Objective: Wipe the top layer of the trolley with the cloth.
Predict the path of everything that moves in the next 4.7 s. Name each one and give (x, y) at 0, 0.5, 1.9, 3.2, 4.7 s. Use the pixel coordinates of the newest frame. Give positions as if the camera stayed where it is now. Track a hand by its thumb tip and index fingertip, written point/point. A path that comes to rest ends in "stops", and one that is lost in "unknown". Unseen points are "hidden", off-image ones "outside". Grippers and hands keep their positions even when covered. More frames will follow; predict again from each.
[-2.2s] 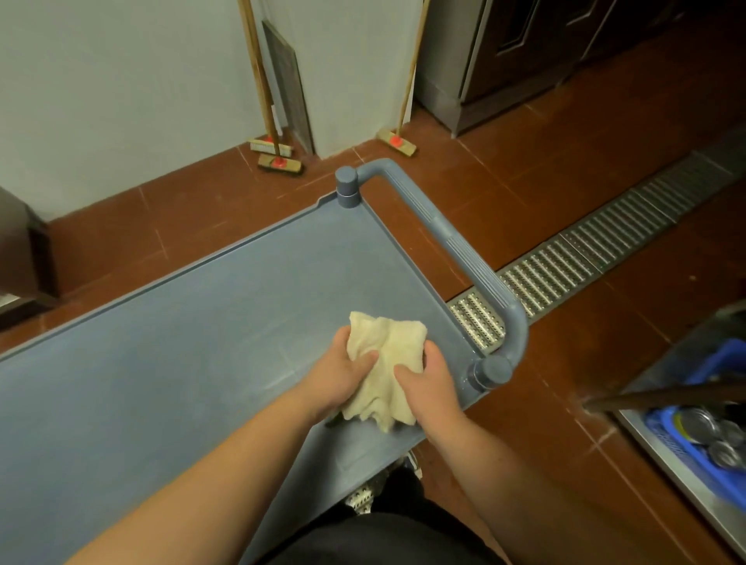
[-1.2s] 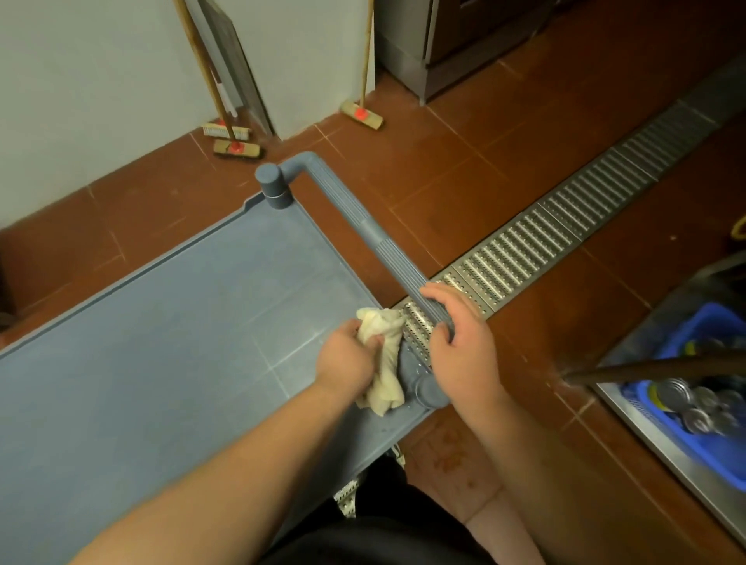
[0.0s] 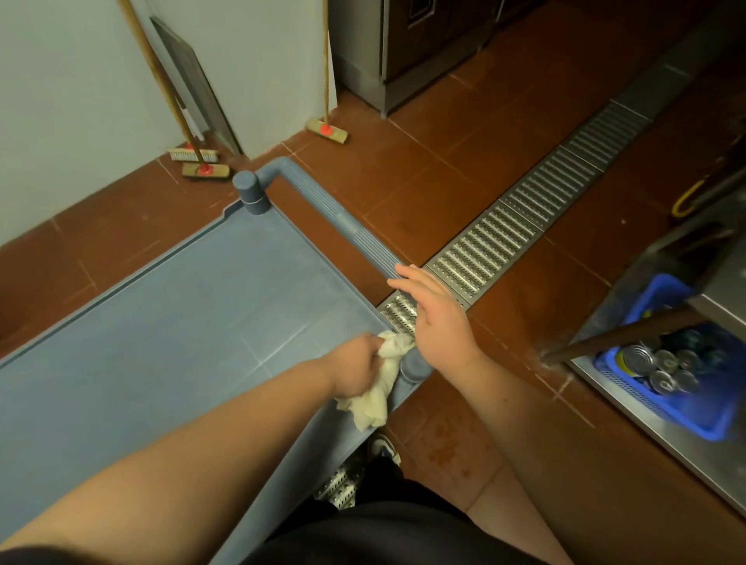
pale yellow cloth: (380, 377) (374, 405) (390, 385) (206, 531) outside
left hand: (375, 356)/(380, 359) (371, 389)/(371, 389) (369, 404)/(394, 385) outside/(216, 521) outside
right hand: (431, 310)/(392, 282) (431, 310)/(388, 285) (417, 320)/(390, 298) (263, 447)/(216, 451) outside/(42, 561)

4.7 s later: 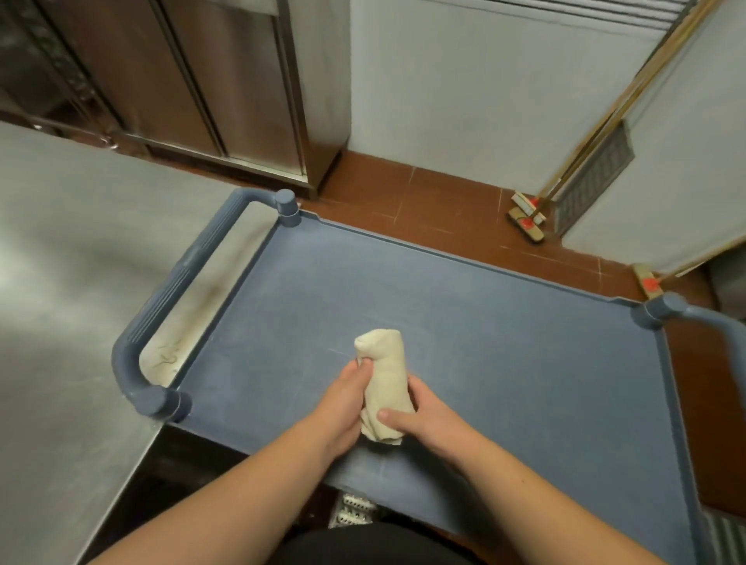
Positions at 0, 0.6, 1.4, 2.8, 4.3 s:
pale yellow cloth: (385, 383) (292, 406) (290, 385) (228, 335) (218, 403)
left hand: (370, 361)/(386, 365) (265, 395)/(280, 390) (151, 459)/(170, 414) (119, 371)/(139, 329) (130, 484)/(131, 451)
right hand: (371, 417)/(382, 382) (275, 413)/(282, 378) (289, 392)/(283, 345) (226, 341)/(226, 322) (212, 408)/(206, 382)

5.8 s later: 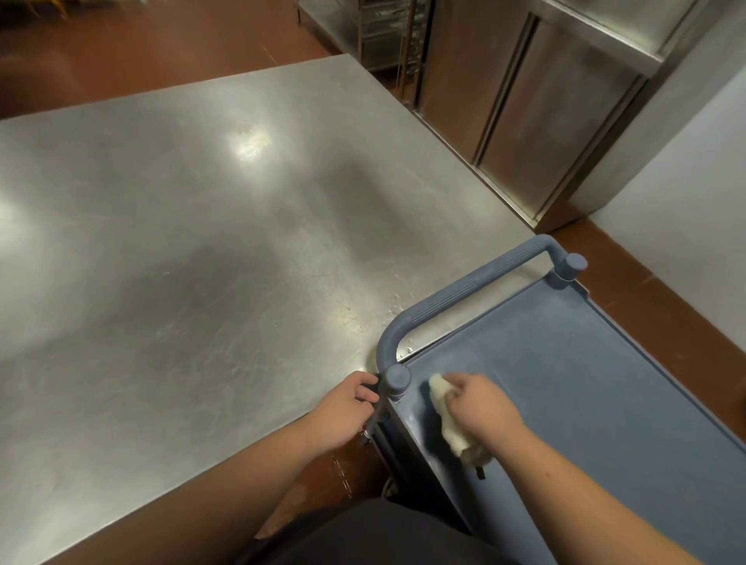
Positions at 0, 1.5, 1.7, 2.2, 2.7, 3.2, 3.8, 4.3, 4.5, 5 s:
pale yellow cloth: (451, 419) outside outside outside (513, 367) (737, 532) outside outside outside (524, 346)
left hand: (365, 407)/(378, 385) outside outside (575, 448)/(595, 435) (532, 346)/(548, 327) (686, 468)/(712, 461) outside outside (701, 482)/(731, 473) (529, 363)/(535, 342)
right hand: (448, 390)/(437, 375) outside outside outside (511, 366)/(516, 351) (744, 544)/outside outside outside outside (523, 351)/(531, 330)

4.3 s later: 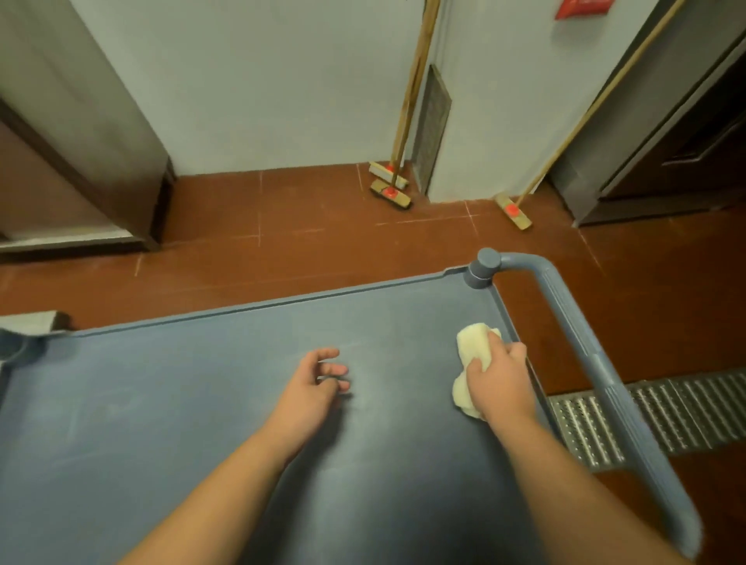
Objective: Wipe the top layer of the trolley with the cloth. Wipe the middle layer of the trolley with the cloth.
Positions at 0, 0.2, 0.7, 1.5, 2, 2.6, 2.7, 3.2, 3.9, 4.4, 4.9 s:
pale yellow cloth: (472, 366) (378, 332) (25, 477) outside outside outside outside outside (379, 540) (462, 521) (457, 504)
left hand: (328, 384)/(338, 356) (218, 413)/(227, 380) outside outside outside outside outside outside outside outside (370, 560)/(371, 547)
right hand: (476, 359)/(491, 332) (376, 326)/(385, 303) (23, 488)/(22, 449) outside/(490, 558) outside outside outside outside (383, 544)/(383, 527) (463, 529)/(475, 505) (458, 508)/(470, 490)

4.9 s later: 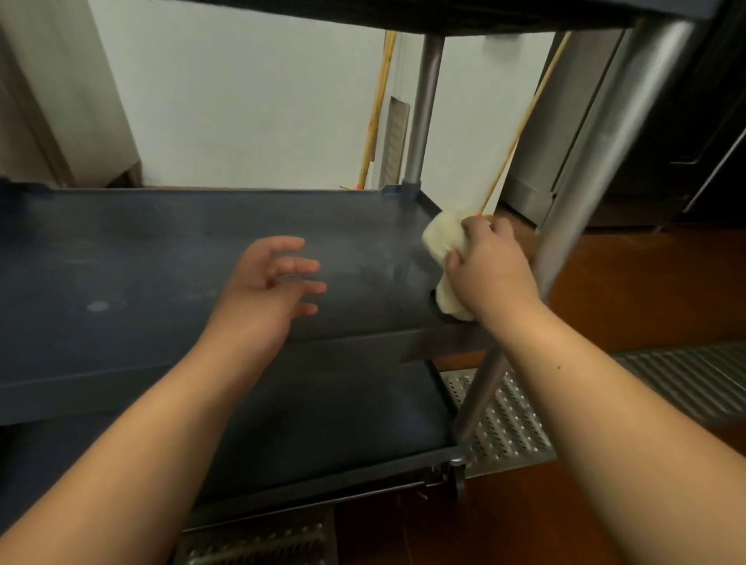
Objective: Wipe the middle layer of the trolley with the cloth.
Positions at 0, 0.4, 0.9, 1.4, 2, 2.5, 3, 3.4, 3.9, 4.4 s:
pale yellow cloth: (451, 260) (449, 275) (412, 283) (181, 306) outside outside (399, 287) (451, 273) (365, 271) (33, 280)
left hand: (298, 281)/(302, 243) (223, 302)/(223, 261) (74, 339)/(67, 293) outside outside outside (185, 288)/(186, 250) (224, 276)/(229, 252) (94, 274)/(86, 253) outside
right hand: (453, 249)/(466, 224) (459, 267)/(466, 253) (405, 295)/(420, 261) (175, 314)/(203, 290) outside outside (403, 287)/(414, 275) (460, 294)/(465, 261) (367, 276)/(376, 268) (27, 284)/(52, 271)

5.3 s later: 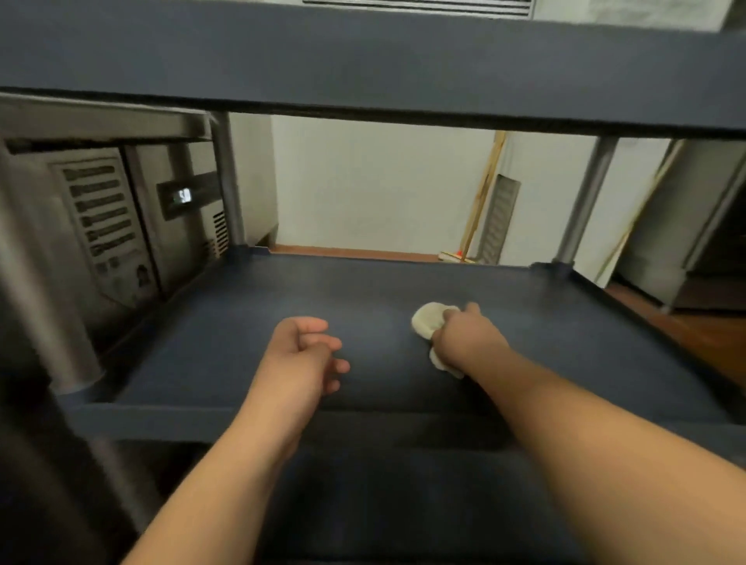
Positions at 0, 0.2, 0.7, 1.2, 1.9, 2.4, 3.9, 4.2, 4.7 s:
pale yellow cloth: (435, 330) (571, 344) (620, 327) (542, 318) (206, 307) (280, 312) (534, 303) (433, 295) (253, 293)
left hand: (320, 351)/(327, 324) (428, 345)/(436, 326) (472, 304)/(477, 286) (386, 298)/(389, 282) (113, 364)/(112, 329) (176, 346)/(176, 317) (349, 294)/(347, 277) (264, 303)/(267, 287) (190, 315)/(186, 301)
right hand: (444, 344)/(448, 323) (586, 346)/(585, 335) (633, 324)/(635, 310) (551, 327)/(551, 327) (201, 301)/(217, 294) (289, 323)/(298, 293) (527, 283)/(537, 318) (431, 287)/(435, 302) (248, 286)/(265, 291)

